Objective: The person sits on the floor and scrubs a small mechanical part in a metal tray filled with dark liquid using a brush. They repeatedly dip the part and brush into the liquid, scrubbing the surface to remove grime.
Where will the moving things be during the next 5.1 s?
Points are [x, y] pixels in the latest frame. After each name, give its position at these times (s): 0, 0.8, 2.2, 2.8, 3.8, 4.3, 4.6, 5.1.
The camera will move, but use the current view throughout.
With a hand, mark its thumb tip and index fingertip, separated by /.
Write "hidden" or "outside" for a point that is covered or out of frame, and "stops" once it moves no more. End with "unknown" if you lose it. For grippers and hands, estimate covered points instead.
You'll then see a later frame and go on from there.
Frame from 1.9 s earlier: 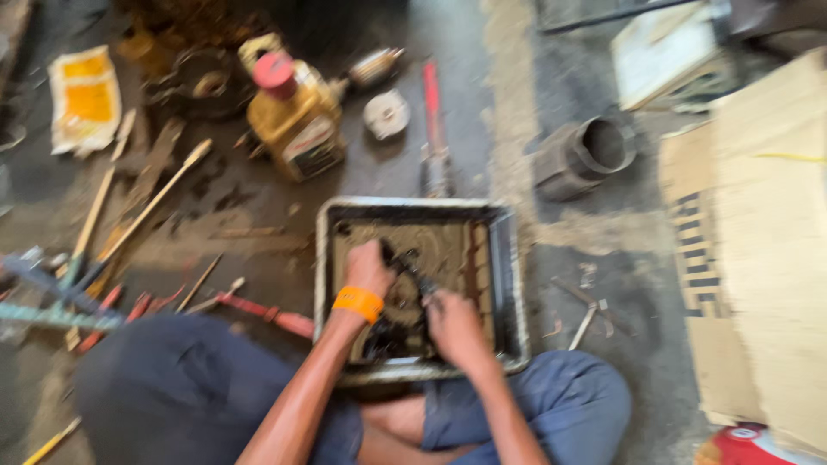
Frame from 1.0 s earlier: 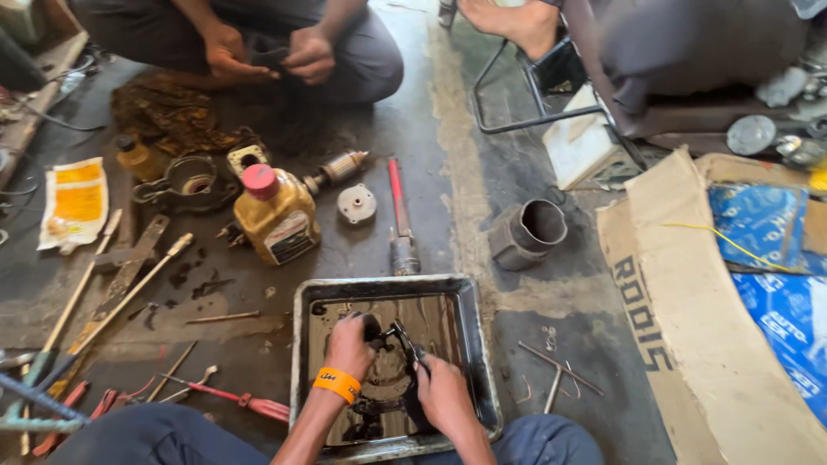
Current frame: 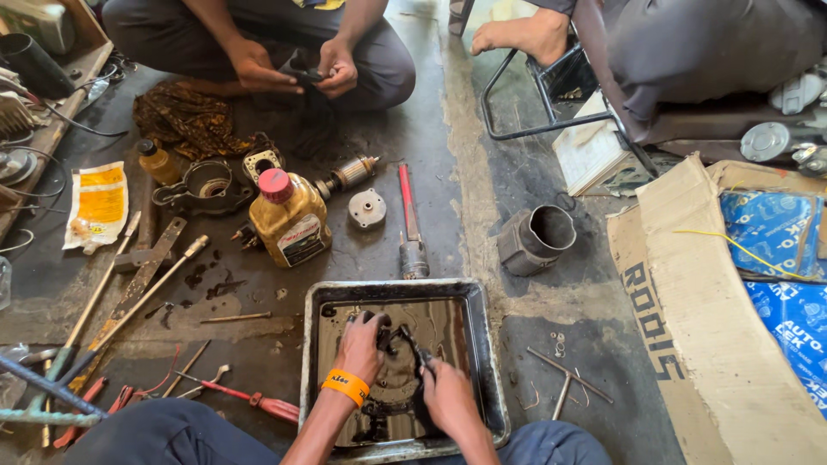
black cleaning brush: [419, 354] [414, 361] [412, 358] [419, 348] [413, 354] [409, 354] [444, 353] [444, 350]
left hand: [376, 344]/[384, 322] [376, 334]/[377, 326] [364, 330]/[365, 333] [367, 333]/[368, 335] [384, 338]/[392, 315] [390, 342]/[397, 315] [396, 350]/[385, 339] [381, 352]/[384, 337]
right hand: [423, 365]/[425, 366] [421, 374]/[420, 375] [417, 369]/[417, 367] [425, 367]/[426, 363] [421, 367]/[420, 364] [421, 375]/[422, 367] [454, 369]/[454, 366] [451, 364]/[451, 363]

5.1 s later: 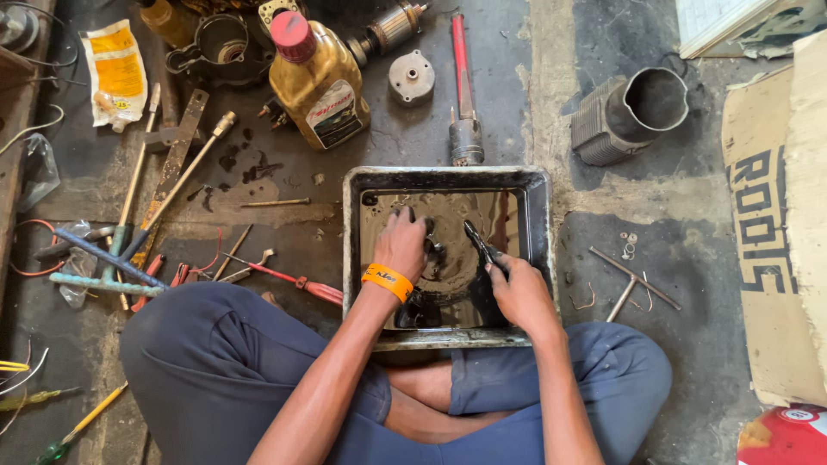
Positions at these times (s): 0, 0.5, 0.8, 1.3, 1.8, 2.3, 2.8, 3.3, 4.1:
black cleaning brush: [485, 249] [483, 250] [481, 247] [459, 258] [461, 263] [467, 257] [470, 237] [476, 240] [456, 254]
small black greasy mechanical part: [429, 242] [434, 236] [425, 229] [428, 235] [428, 239] [424, 238] [428, 226] [429, 217] [423, 227]
left hand: [415, 247]/[418, 232] [431, 243]/[422, 226] [430, 240]/[421, 224] [426, 249]/[418, 234] [428, 249]/[416, 235] [422, 246]/[415, 232] [420, 248]/[413, 237] [417, 245]/[412, 204] [442, 239]/[422, 212]
right hand: [491, 265]/[492, 263] [490, 264]/[490, 262] [488, 263]/[487, 259] [465, 269]/[463, 264] [464, 268]/[465, 265] [469, 263]/[467, 260] [471, 267]/[470, 263] [481, 259]/[482, 255] [466, 267]/[463, 259]

